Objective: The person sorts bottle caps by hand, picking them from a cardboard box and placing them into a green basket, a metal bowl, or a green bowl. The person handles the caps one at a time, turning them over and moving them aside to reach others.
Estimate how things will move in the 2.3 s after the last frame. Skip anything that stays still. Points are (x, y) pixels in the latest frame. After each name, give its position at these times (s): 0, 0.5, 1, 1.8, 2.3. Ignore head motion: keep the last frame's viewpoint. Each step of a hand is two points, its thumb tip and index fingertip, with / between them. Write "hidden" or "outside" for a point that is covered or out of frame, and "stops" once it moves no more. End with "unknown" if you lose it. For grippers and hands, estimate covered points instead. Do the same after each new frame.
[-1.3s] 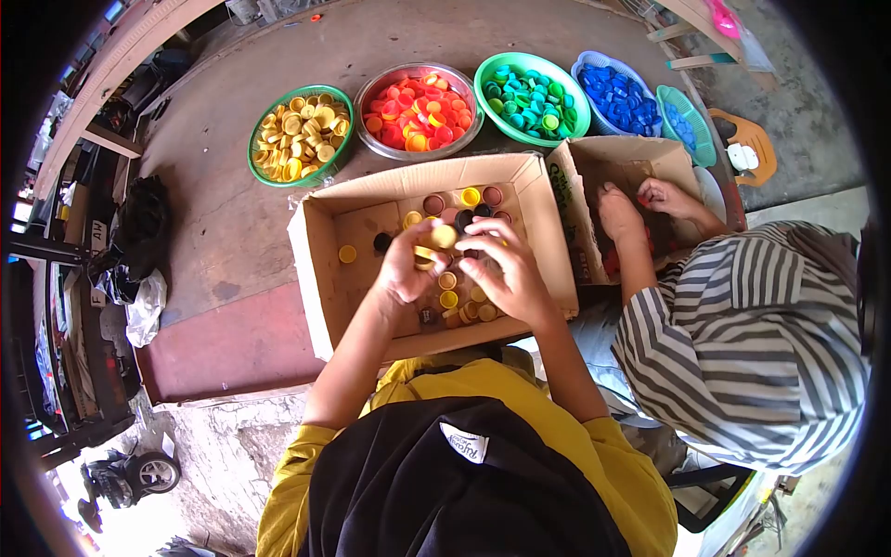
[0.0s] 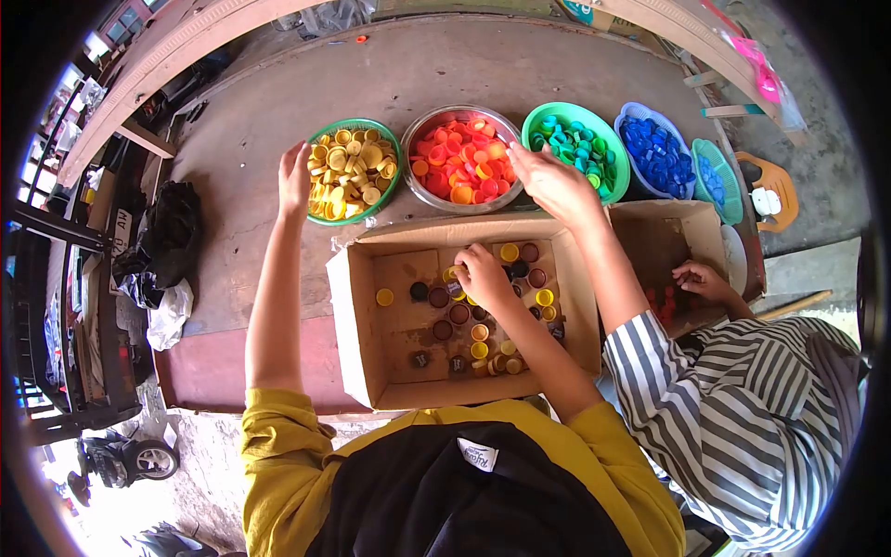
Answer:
yellow bottle cap: hidden (446, 323) (347, 244) hidden hidden
left hand: (303, 147)/(306, 142) (450, 334)/(443, 308) (359, 252)/(343, 233) (456, 311)/(435, 273) (478, 364)/(482, 355)
right hand: (458, 270)/(459, 262) (450, 321)/(445, 321) (464, 351)/(461, 335) (505, 369)/(519, 356) (500, 353)/(505, 341)

